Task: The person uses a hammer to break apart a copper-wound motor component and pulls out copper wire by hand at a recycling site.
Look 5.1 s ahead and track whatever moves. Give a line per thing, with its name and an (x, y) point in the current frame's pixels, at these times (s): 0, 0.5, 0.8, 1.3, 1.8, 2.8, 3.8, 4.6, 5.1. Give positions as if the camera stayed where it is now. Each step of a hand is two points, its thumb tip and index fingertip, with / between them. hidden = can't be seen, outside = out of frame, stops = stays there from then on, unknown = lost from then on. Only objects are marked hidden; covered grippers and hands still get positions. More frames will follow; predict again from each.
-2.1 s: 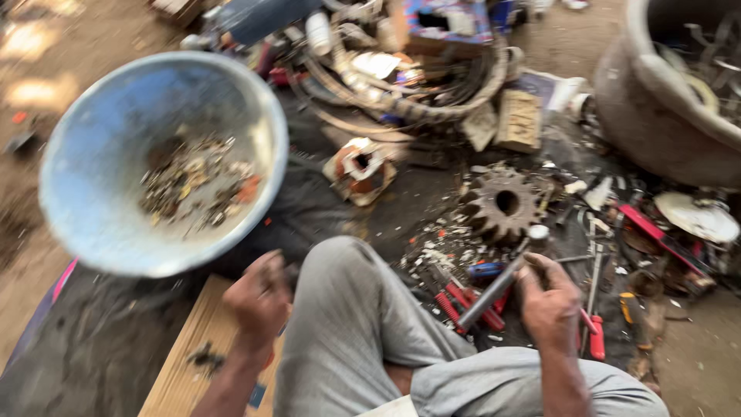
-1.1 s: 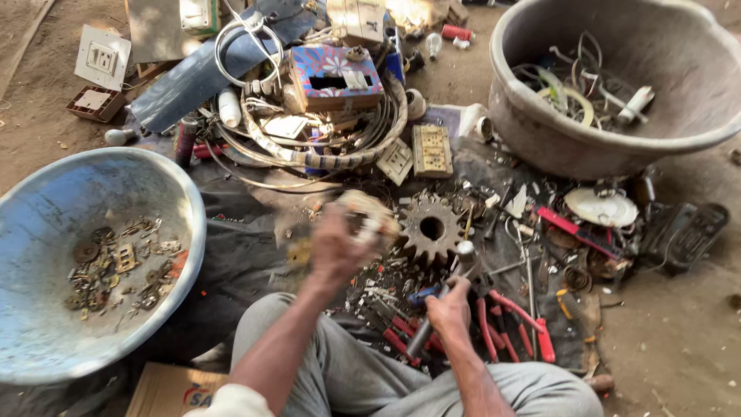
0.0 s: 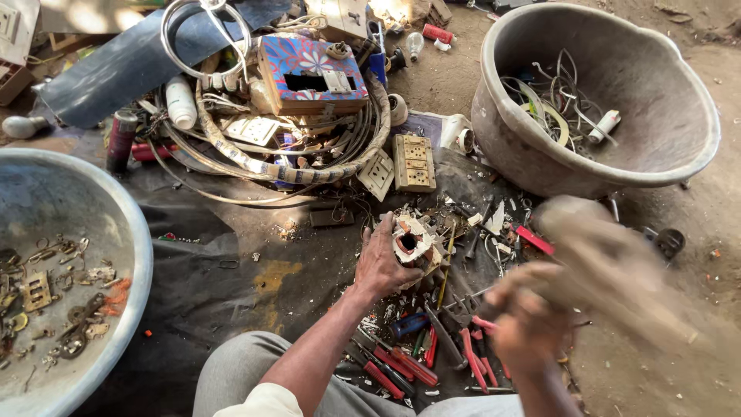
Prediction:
metal-handled hammer: (585, 284) (629, 294) (473, 233) (446, 250) (477, 246) (480, 242) (441, 321) (428, 331) (428, 331)
white plastic motor component housing: (415, 243) (415, 244) (418, 232) (419, 237) (419, 243) (420, 231) (389, 235) (380, 227) (380, 235)
dark red copper coils: hidden hidden hidden hidden hidden (416, 223) (417, 247) (447, 260) (404, 282)
left hand: (422, 277)/(386, 211) (423, 274)/(384, 211) (426, 273)/(392, 212) (426, 276)/(389, 212) (428, 273)/(380, 214) (421, 266)/(389, 213) (399, 235)/(402, 247) (382, 225)/(373, 223) (387, 278)/(397, 274)
right hand: (522, 291)/(516, 279) (555, 310)/(539, 291) (469, 274)/(466, 280) (445, 267)/(455, 277) (468, 273)/(471, 281) (466, 275)/(468, 280) (433, 297)/(453, 293) (485, 262)/(474, 256) (437, 275)/(428, 275)

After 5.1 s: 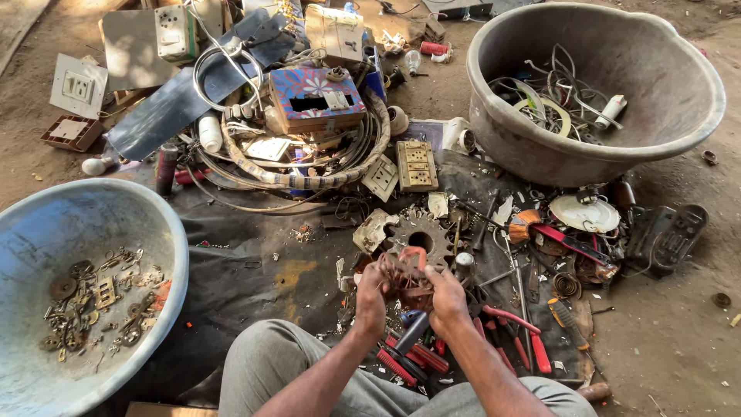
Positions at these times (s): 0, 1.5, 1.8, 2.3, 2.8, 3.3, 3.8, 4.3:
white plastic motor component housing: (373, 231) (374, 208) (387, 268) (419, 266) (395, 285) (430, 296) (389, 289) hidden
white plastic shard: (371, 285) (371, 285) (371, 285) (371, 285) (371, 285) (370, 290) (368, 258) hidden
dark red copper coils: (408, 278) (66, 314) stops
left hand: (380, 269)/(393, 266) (369, 223)/(366, 226) (359, 264)/(366, 263) (350, 257)/(331, 246) (361, 243)/(373, 254) (357, 294)/(356, 274) (373, 276)/(382, 279) (166, 264)/(152, 245)
right hand: (433, 266)/(425, 267) (425, 254)/(425, 245) (408, 263)/(407, 249) (441, 274)/(442, 275) (415, 283)/(419, 278) (443, 286)/(444, 274) (403, 283)/(399, 280) (443, 252)/(442, 242)

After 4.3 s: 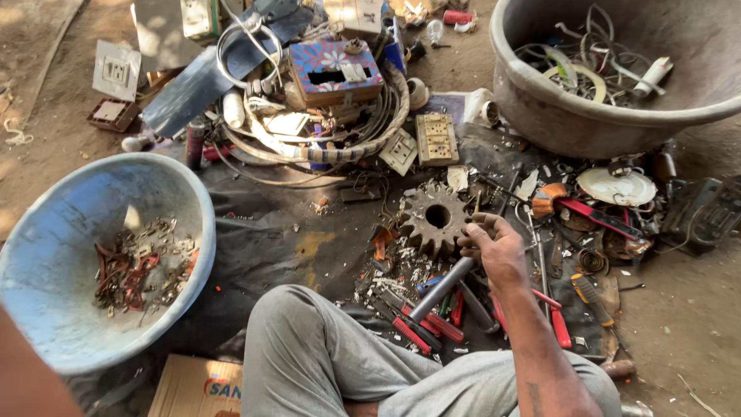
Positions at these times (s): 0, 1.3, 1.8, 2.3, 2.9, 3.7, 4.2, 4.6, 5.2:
metal-handled hammer: (447, 284) (450, 279) (450, 277) (476, 262) (480, 220) (441, 222) (438, 219) (436, 238) (451, 231)
orange copper-wound core half: (381, 240) (425, 230) (422, 218) (417, 226) (418, 230) (423, 228) (421, 228) (416, 235) (424, 239)
left hand: (214, 228)/(203, 212) (413, 248)/(407, 231) (423, 241)/(411, 214) (417, 253)/(402, 225) (416, 258)/(401, 227) (417, 256)/(404, 224) (420, 257)/(407, 227) (416, 265)/(404, 246) (419, 268)/(409, 240)
right hand: (471, 228)/(471, 220) (453, 268)/(470, 275) (444, 277)/(458, 296) (469, 264)/(471, 266) (452, 246)/(458, 247) (438, 242)/(454, 246) (440, 240)/(452, 245) (441, 254)/(458, 259) (448, 241)/(457, 249)

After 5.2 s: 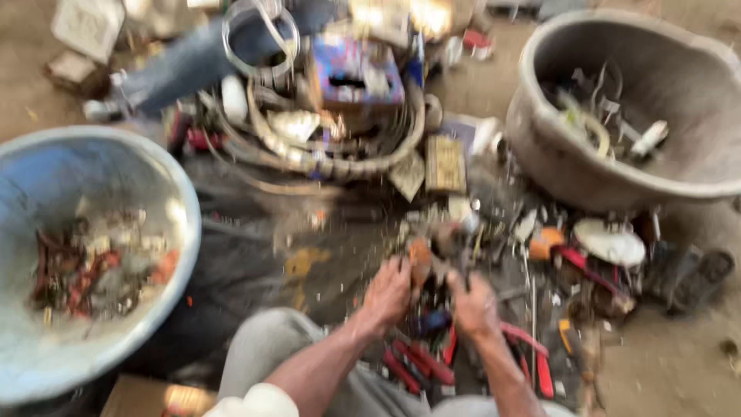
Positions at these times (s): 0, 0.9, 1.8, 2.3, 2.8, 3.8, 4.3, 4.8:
metal-handled hammer: (456, 261) (439, 264) (450, 264) (456, 263) (449, 259) (452, 289) (452, 308) (452, 308)
orange copper-wound core half: (419, 261) (412, 263) (412, 255) (416, 251) (419, 247) (419, 249) (429, 276) (416, 277)
left hand: (411, 291)/(402, 261) (404, 285)/(400, 260) (412, 288)/(399, 266) (417, 283)/(397, 253) (421, 280)/(397, 242) (411, 258)/(411, 248) (421, 276)/(424, 256) (408, 276)/(405, 266)
right hand: (447, 268)/(452, 274) (438, 274)/(451, 273) (446, 283)/(457, 288) (453, 283)/(459, 281) (442, 281)/(452, 275) (441, 296)/(465, 286) (439, 269)/(436, 263) (433, 280)/(431, 272)

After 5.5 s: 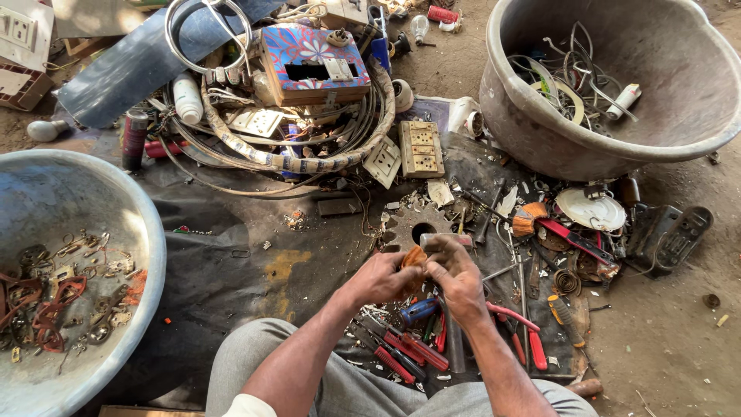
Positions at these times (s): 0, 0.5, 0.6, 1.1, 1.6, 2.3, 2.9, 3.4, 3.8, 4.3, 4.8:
orange copper-wound core half: (413, 261) (405, 272) (411, 271) (414, 277) (412, 267) (418, 263) (416, 265) (400, 248) (414, 242) (412, 252) (405, 242)
left hand: (420, 266)/(416, 275) (396, 244)/(395, 251) (405, 250)/(399, 253) (411, 262)/(400, 271) (409, 247)/(404, 253) (412, 287)/(408, 280) (407, 297)/(403, 296) (407, 250)/(412, 260) (416, 262)/(419, 260) (410, 283)/(415, 272) (392, 262)/(407, 252)
right hand: (428, 266)/(426, 248) (414, 278)/(420, 269) (417, 276)/(421, 265) (436, 263)/(435, 263) (444, 260)/(438, 253) (430, 260)/(428, 255) (427, 265)/(428, 255) (425, 272)/(426, 252) (432, 264)/(423, 266) (429, 263)/(429, 251) (423, 272)/(428, 252)

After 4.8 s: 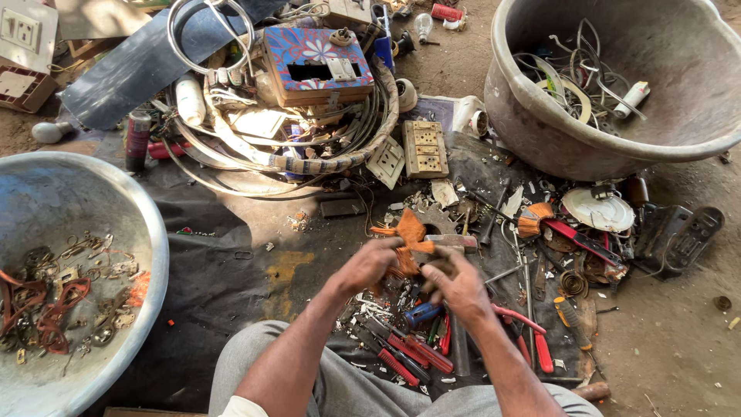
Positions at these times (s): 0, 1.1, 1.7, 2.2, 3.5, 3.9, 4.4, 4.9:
orange copper-wound core half: (408, 241) (441, 243) (445, 247) (458, 248) (443, 251) (422, 246) (396, 243) (395, 241)
left hand: (394, 261)/(409, 250) (415, 272)/(411, 261) (413, 270)/(420, 268) (424, 268)/(421, 268) (407, 260)/(408, 242) (412, 257)/(418, 252) (405, 245)/(404, 236) (404, 252)/(404, 246)
right hand: (425, 271)/(431, 250) (442, 261)/(457, 247) (442, 260)/(451, 238) (449, 255)/(463, 241) (453, 256)/(456, 236) (449, 256)/(459, 228) (432, 265)/(428, 259) (428, 265)/(432, 256)

